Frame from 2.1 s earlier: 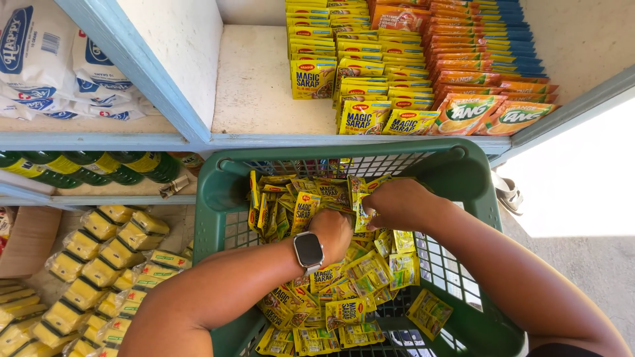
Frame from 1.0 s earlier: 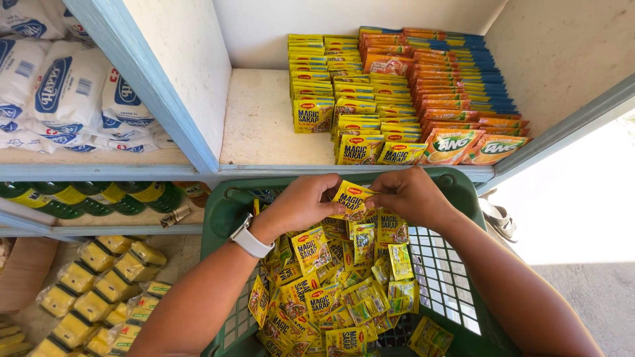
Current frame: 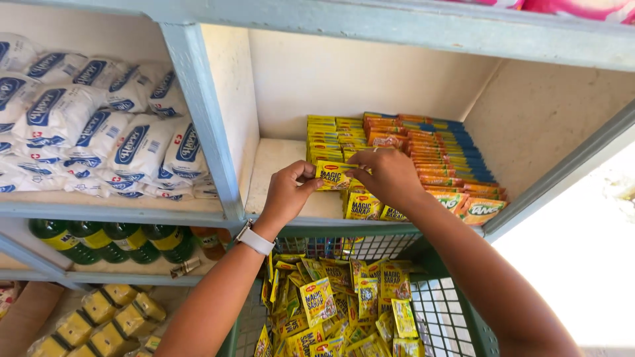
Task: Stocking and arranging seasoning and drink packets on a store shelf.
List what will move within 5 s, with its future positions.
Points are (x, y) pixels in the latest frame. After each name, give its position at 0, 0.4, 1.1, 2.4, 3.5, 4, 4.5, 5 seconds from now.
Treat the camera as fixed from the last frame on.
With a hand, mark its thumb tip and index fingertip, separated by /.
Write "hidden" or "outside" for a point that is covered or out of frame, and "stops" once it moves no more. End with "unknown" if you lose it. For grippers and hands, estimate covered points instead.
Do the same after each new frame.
yellow Magic Sarap sachet: (334, 176) (322, 175) (321, 177) (326, 180) stops
yellow Magic Sarap sachet: hidden hidden hidden hidden (346, 299) (348, 287) (363, 254) (323, 171)
left hand: (322, 182)/(315, 176) (310, 181)/(304, 175) (310, 185)/(304, 178) (357, 275)/(358, 265) (337, 288)/(342, 293) (334, 275)/(344, 279) (352, 258)/(349, 248) (312, 166)/(303, 153)
right hand: (346, 174)/(351, 167) (335, 170)/(340, 165) (336, 171)/(343, 166) (379, 336)/(366, 312) (371, 307)/(357, 273) (366, 284)/(366, 279) (368, 240)/(366, 233) (338, 168)/(345, 164)

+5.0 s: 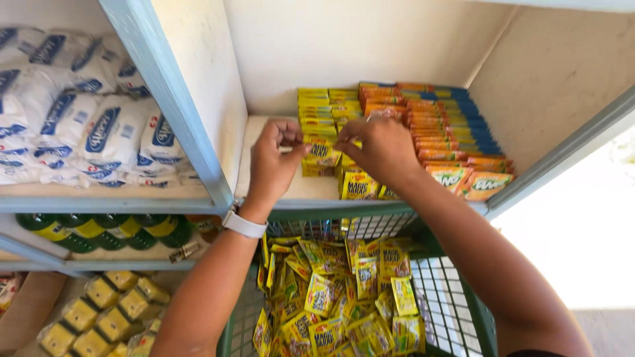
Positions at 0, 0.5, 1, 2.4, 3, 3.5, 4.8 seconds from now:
yellow Magic Sarap sachet: (319, 150) (318, 157) (318, 161) (326, 162) stops
left hand: (309, 145)/(298, 131) (308, 159)/(301, 144) (309, 160)/(300, 147) (303, 156)/(289, 141) (366, 281)/(367, 279) (348, 292)/(346, 286) (359, 219)/(360, 216)
right hand: (337, 146)/(344, 142) (339, 154)/(341, 150) (334, 156)/(340, 150) (360, 198)/(367, 187) (386, 281)/(390, 278) (383, 282)/(371, 260) (380, 222)/(379, 212)

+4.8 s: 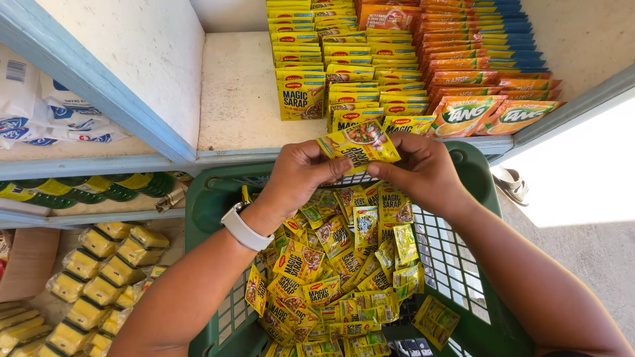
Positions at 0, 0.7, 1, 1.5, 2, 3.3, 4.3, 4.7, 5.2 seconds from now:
yellow Magic Sarap sachet: (359, 147) (357, 155) (323, 118) (299, 107) (297, 114) (299, 108) (300, 115) stops
yellow Magic Sarap sachet: hidden hidden hidden hidden hidden hidden hidden (346, 229) (344, 250)
left hand: (347, 165)/(349, 161) (340, 155)/(333, 147) (300, 119)/(297, 109) (284, 111)/(269, 102) (283, 116)/(270, 107) (278, 111)/(269, 108) (317, 256)/(319, 253) (340, 242)/(340, 232) (342, 233)/(345, 210)
right hand: (373, 168)/(371, 155) (374, 165)/(377, 153) (347, 127)/(355, 112) (319, 101)/(317, 74) (311, 106)/(309, 77) (326, 92)/(328, 77) (366, 243)/(347, 217) (364, 267)/(355, 235) (360, 256)/(368, 243)

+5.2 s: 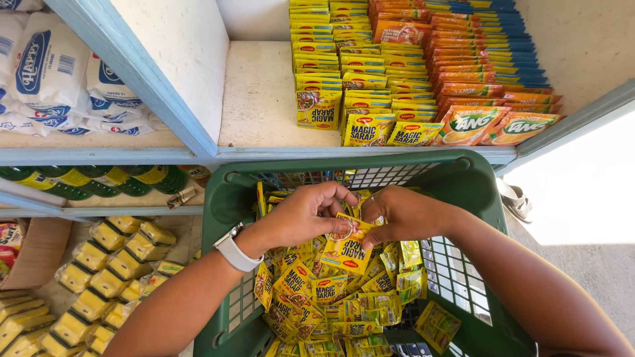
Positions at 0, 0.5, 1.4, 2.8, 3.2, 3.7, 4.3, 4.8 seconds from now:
yellow Magic Sarap sachet: (349, 244) (350, 217) (315, 119) (312, 116) (311, 115) (315, 116) (319, 123) (319, 123)
left hand: (348, 227)/(353, 205) (348, 210)/(347, 194) (299, 119)/(294, 102) (304, 115)/(292, 97) (303, 119)/(291, 96) (305, 124)/(290, 100) (347, 233)/(352, 224) (337, 264)/(335, 264)
right hand: (365, 251)/(374, 239) (361, 229)/(370, 213) (333, 115)/(337, 110) (326, 120)/(324, 94) (328, 120)/(324, 93) (325, 118)/(327, 90) (385, 257)/(374, 235) (383, 254)/(373, 231)

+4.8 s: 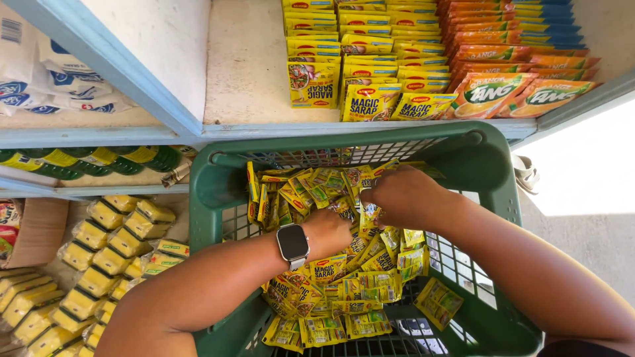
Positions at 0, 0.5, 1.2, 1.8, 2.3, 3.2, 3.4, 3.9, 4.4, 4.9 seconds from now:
yellow Magic Sarap sachet: hidden hidden hidden (360, 212) (351, 155) (318, 91) (316, 91) (311, 86) stops
left hand: (336, 239)/(333, 239) (343, 218)/(342, 207) (342, 239)/(342, 231) (346, 228)/(348, 222) (346, 179)/(348, 141) (298, 98)/(290, 86) (298, 101)/(289, 89) (298, 104)/(287, 91) (297, 103)/(283, 85) (299, 106)/(283, 86)
right hand: (383, 229)/(371, 205) (376, 242)/(359, 213) (384, 214)/(375, 194) (361, 197)/(349, 180) (369, 159)/(365, 138) (329, 82)/(336, 64) (326, 87)/(332, 71) (324, 90)/(324, 69) (329, 95)/(320, 69) (332, 97)/(321, 66)

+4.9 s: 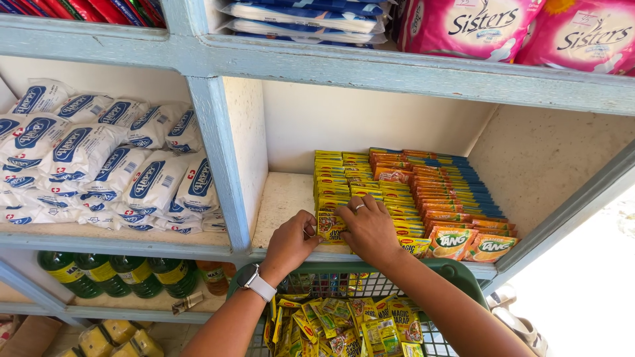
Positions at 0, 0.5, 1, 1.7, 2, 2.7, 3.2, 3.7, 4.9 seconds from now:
yellow Magic Sarap sachet: hidden hidden hidden hidden (359, 296) (362, 299) (364, 295) (368, 258) (369, 242)
left hand: (322, 240)/(312, 226) (324, 236)/(313, 220) outside outside (342, 326)/(349, 321) (360, 308)/(360, 291) (362, 312)/(362, 281) (365, 279)/(365, 265) (360, 268)/(357, 263)
right hand: (345, 235)/(340, 215) (354, 245)/(351, 220) (393, 336)/(378, 312) (384, 342)/(365, 311) (380, 340)/(369, 308) (376, 306)/(386, 303) (374, 298)/(376, 295) (383, 264)/(389, 262) (377, 274)/(384, 262)

